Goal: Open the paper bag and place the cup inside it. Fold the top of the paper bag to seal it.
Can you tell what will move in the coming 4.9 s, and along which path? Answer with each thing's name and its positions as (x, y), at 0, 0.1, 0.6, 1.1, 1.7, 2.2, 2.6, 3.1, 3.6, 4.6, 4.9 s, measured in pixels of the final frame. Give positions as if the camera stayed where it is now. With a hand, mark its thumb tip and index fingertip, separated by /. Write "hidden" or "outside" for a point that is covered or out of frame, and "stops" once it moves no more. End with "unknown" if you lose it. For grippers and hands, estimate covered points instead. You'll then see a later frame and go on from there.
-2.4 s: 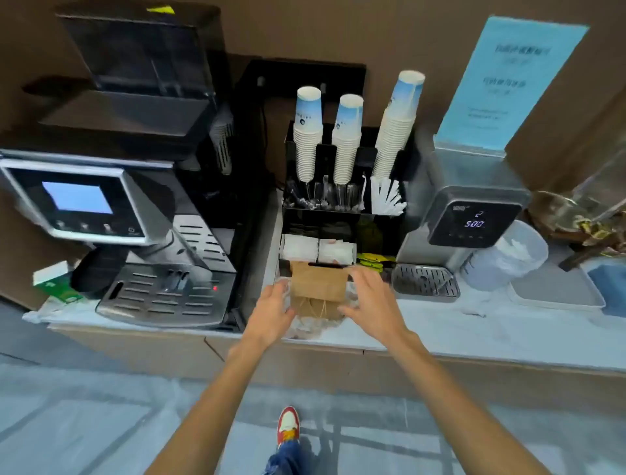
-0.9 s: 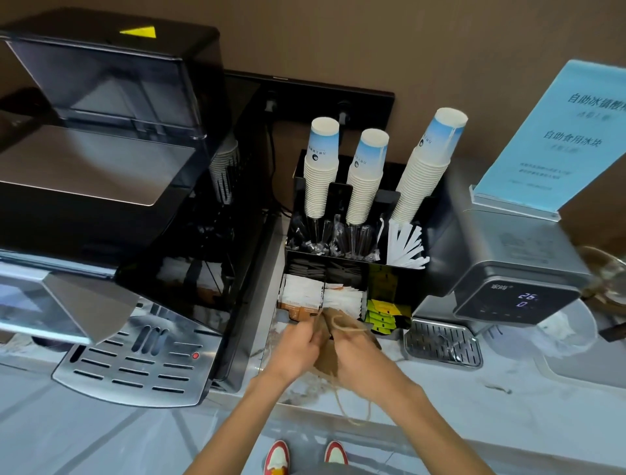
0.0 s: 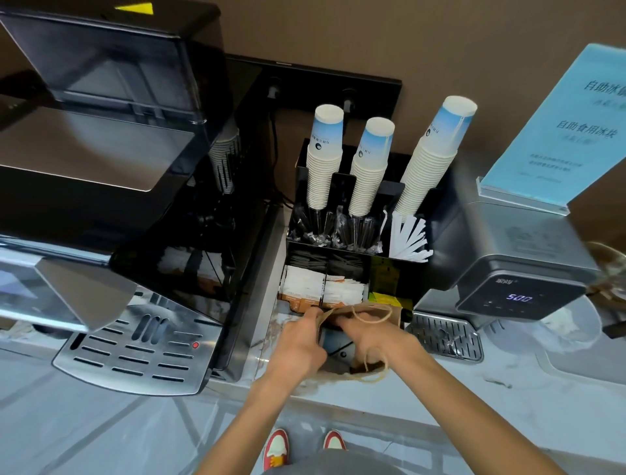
brown paper bag with handles: (350, 345) (353, 343) (352, 342) (357, 347) (361, 349) (359, 344) (354, 338) (342, 338) (347, 341) (340, 359) (339, 363)
left hand: (313, 349)/(322, 310) (312, 349)/(321, 309) (313, 355)/(321, 318) (321, 356)/(326, 316) (323, 349)/(323, 311) (321, 347)/(325, 311) (318, 346)/(327, 321) (313, 337)/(316, 314) (325, 314)/(317, 309) (337, 353)/(346, 335) (333, 347)/(331, 348)
right hand: (348, 349)/(338, 322) (351, 336)/(347, 326) (341, 346)/(333, 330) (341, 345)/(339, 335) (341, 353)/(346, 354) (331, 334)/(335, 321) (326, 340)/(330, 334) (403, 317)/(398, 321) (367, 344)/(368, 331) (341, 357)/(336, 334) (334, 352)/(346, 357)

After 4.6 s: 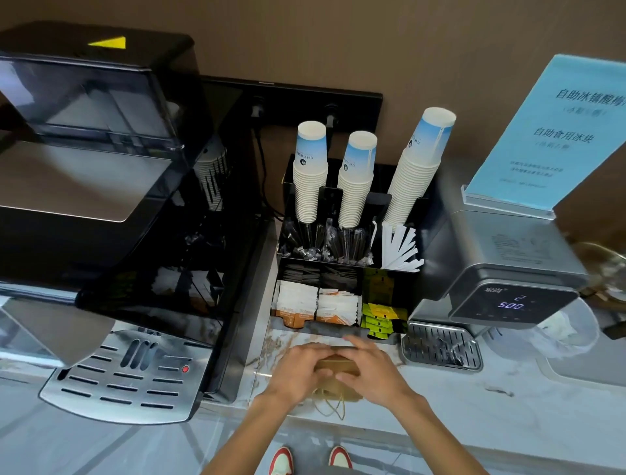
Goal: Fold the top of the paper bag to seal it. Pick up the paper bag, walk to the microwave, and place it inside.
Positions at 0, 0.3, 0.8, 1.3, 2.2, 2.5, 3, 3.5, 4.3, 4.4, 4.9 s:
brown paper bag with handles: (335, 375) (334, 380) (336, 377) (334, 377) (400, 213) (527, 249) outside outside outside outside outside
left hand: (331, 370)/(340, 350) (327, 363)/(325, 364) (314, 370)/(316, 367) (315, 360)/(292, 372) (360, 150)/(371, 149) (487, 171)/(512, 166) outside outside outside outside outside
right hand: (335, 373)/(330, 349) (328, 369)/(340, 373) (353, 376)/(353, 376) (358, 368)/(378, 378) (459, 175)/(457, 186) (618, 221)/(620, 233) outside outside outside outside outside

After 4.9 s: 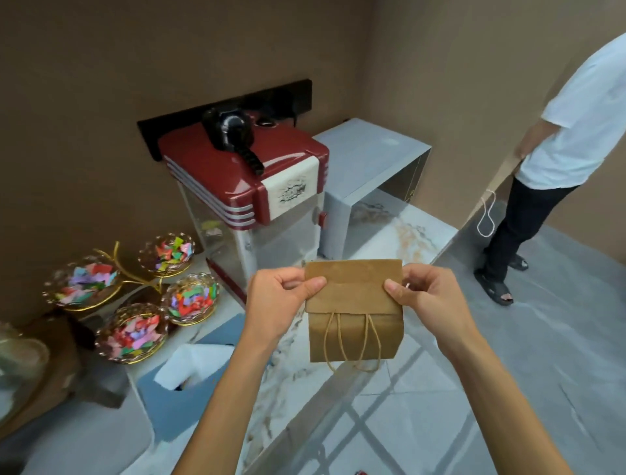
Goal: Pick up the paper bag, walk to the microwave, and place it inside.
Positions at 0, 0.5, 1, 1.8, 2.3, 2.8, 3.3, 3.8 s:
brown paper bag with handles: (354, 310) (405, 256) (406, 232) (404, 236) (403, 239) (402, 240) (404, 237) (409, 232)
left hand: (324, 279)/(314, 289) (381, 242)/(364, 260) (390, 232)/(390, 229) (389, 233)/(387, 233) (388, 236)/(386, 237) (385, 239)/(384, 239) (386, 246)/(384, 238) (391, 237)/(386, 226)
right hand: (385, 282)/(393, 295) (419, 236)/(432, 240) (412, 221)/(421, 220) (404, 224)/(398, 225) (405, 227)/(402, 230) (407, 224)/(394, 225) (415, 216)/(398, 221) (410, 214)/(397, 212)

